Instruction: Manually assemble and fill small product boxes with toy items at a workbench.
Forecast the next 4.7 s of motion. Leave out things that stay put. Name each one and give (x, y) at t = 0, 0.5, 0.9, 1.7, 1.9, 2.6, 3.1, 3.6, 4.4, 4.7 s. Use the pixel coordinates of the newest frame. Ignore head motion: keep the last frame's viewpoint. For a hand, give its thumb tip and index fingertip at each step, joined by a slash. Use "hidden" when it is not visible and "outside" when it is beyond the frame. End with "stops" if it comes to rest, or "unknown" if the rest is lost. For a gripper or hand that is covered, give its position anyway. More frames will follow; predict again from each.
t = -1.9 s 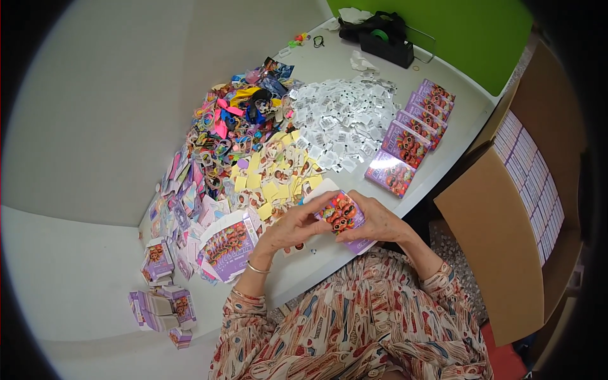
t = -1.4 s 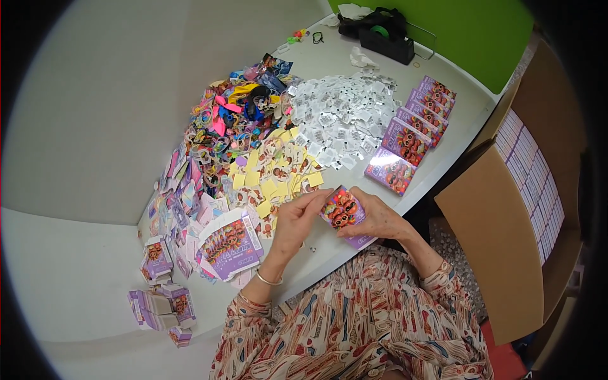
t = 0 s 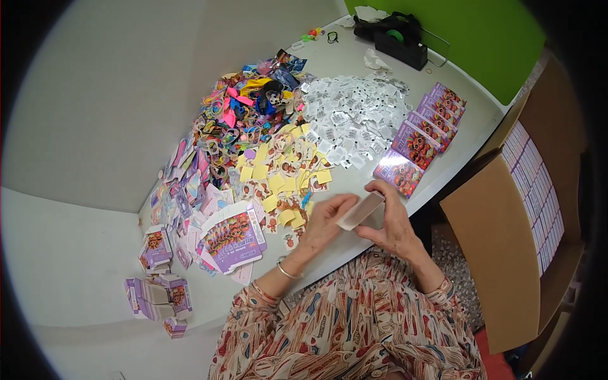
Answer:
purple toy box: (361, 211) (370, 208) (362, 205) (364, 205) (364, 204) (360, 200) (348, 200) (345, 197) (343, 195) (339, 196)
left hand: (345, 205)/(346, 193) (322, 182)/(321, 175) (316, 173)/(315, 170) (333, 159)/(325, 153) (327, 156)/(321, 150) (323, 157)/(321, 156) (308, 187)/(311, 182) (250, 155)/(240, 154) (210, 183)/(197, 179) (205, 183)/(195, 185)
right hand: (358, 229)/(372, 179) (367, 233)/(388, 194) (360, 230)/(383, 200) (360, 228)/(384, 202) (361, 228)/(385, 202) (356, 225)/(379, 197) (347, 222)/(361, 181) (339, 220)/(358, 177) (339, 215)/(355, 176) (338, 216)/(352, 178)

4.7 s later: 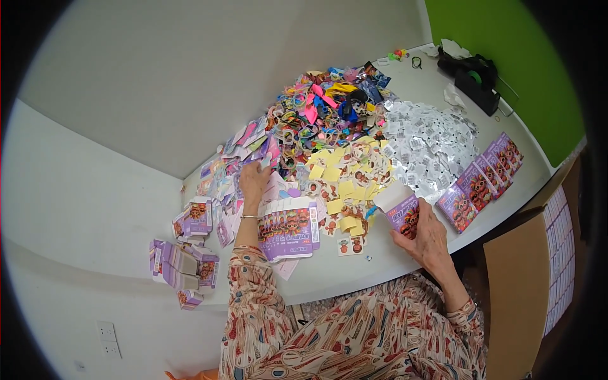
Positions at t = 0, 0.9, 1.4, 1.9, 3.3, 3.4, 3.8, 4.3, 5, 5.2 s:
blue balloon: hidden hidden hidden hidden (331, 133) (335, 131) (376, 164) (401, 179) (417, 191) hidden
thin paper card: (265, 163) (353, 162) hidden hidden hidden hidden hidden hidden hidden hidden
left hand: (269, 168)/(257, 167) (327, 148)/(328, 145) (375, 182)/(379, 175) (341, 139)/(344, 134) (327, 133)/(329, 128) (327, 129)/(328, 126) (352, 143)/(357, 142) (380, 159)/(387, 159) (408, 200)/(413, 190) (409, 200)/(412, 190)

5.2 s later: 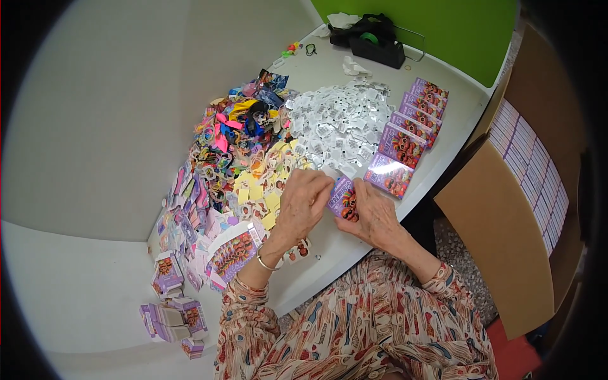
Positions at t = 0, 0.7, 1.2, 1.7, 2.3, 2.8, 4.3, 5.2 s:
purple toy box: (343, 198) (349, 200) (354, 201) (354, 203) (351, 206) (358, 209) (404, 178) (404, 178)
purple toy box: (235, 253) (235, 253) (235, 253) (235, 253) (235, 253) (235, 253) (340, 207) (339, 215)
left hand: (330, 191)/(330, 180) (335, 196)/(331, 175) (345, 206)/(342, 186) (338, 199)/(340, 187) (335, 203)/(338, 188) (349, 222)/(344, 196) (322, 194)/(321, 196) (337, 223)/(330, 193)
right hand: (340, 220)/(357, 189) (344, 219)/(355, 171) (353, 218)/(360, 170) (353, 222)/(359, 175) (355, 225)/(356, 183) (358, 227)/(360, 183) (322, 238)/(344, 184) (339, 235)/(349, 202)

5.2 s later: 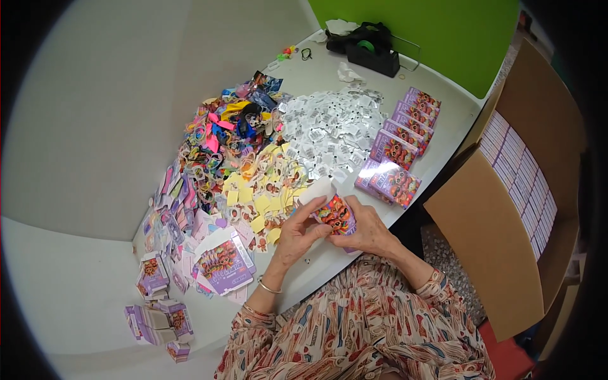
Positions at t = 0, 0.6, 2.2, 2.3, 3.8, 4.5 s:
purple toy box: (335, 218) (339, 230) (341, 228) (339, 224) (335, 218) (332, 216)
yellow-backed sticker: hidden hidden hidden hidden (264, 198) (296, 201)
left hand: (327, 227)/(321, 197) (332, 245)/(330, 203) (316, 228)/(317, 214) (314, 226)/(316, 213) (253, 198)/(257, 194) (286, 194)/(287, 187)
right hand: (330, 239)/(340, 206) (336, 250)/(338, 221) (345, 252)/(347, 206) (350, 254)/(349, 201) (341, 244)/(354, 206) (337, 243)/(350, 208)

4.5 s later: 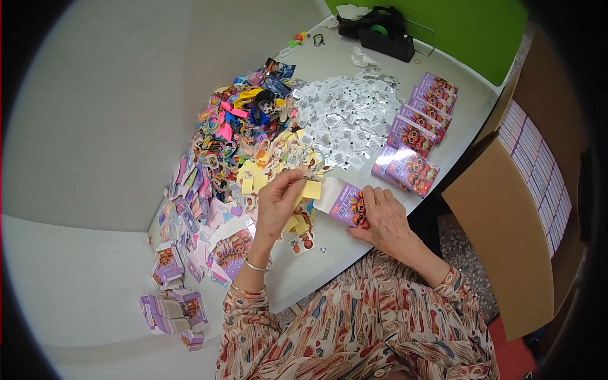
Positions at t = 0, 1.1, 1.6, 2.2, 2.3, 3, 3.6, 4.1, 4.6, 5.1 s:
purple toy box: (348, 204) (319, 194) (335, 186) (340, 184) (336, 189) (357, 204) (372, 209) (372, 210) (372, 203) (366, 204)
yellow-backed sticker: (312, 189) (290, 176) hidden hidden hidden hidden hidden hidden hidden hidden
left hand: (301, 181)/(303, 175) (281, 181)/(284, 175) (308, 193)/(307, 183) (280, 180)/(274, 171) (292, 181)/(286, 172) (325, 198)/(323, 193) (336, 163)/(333, 151) (331, 159)/(328, 151) (325, 150)/(320, 149) (335, 195)/(338, 186)
right hand: (353, 232)/(367, 196) (318, 221)/(314, 189) (331, 213)/(323, 180) (335, 212)/(329, 179) (333, 214)/(329, 180) (357, 227)/(374, 186) (373, 236)/(393, 201) (373, 235)/(393, 202) (370, 231)/(391, 199) (364, 229)/(382, 195)

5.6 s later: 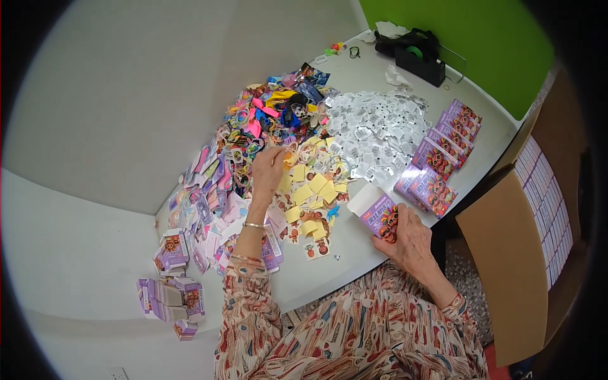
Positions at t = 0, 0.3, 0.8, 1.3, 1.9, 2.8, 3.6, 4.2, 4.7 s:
purple toy box: (380, 217) (380, 217) (386, 216) (383, 216) (362, 210) (354, 219) (361, 212) (358, 211) (361, 204)
pink printed card: hidden hidden hidden (252, 209) (284, 183) (341, 198) hidden hidden hidden
small purple disc: (254, 209) (254, 209) (254, 209) (246, 200) (252, 164) hidden hidden hidden hidden
orange toy ring: (289, 159) (289, 159) (289, 159) (289, 159) (289, 159) (289, 159) (289, 159) (290, 144) (350, 181)
left hand: (281, 154)/(279, 149) (290, 151)/(291, 145) (249, 169)/(247, 161) (254, 199)/(248, 193) (258, 168)/(258, 173) (336, 204)/(337, 197) (306, 168)/(305, 163) (283, 140)/(281, 143) (336, 176)/(338, 179)
right hand: (377, 239)/(398, 210) (378, 240)/(398, 213) (381, 237)/(401, 209) (380, 237)/(399, 208) (363, 236)/(379, 204) (354, 242)/(370, 210) (358, 237)/(379, 204) (355, 235)/(377, 204) (360, 228)/(381, 202)

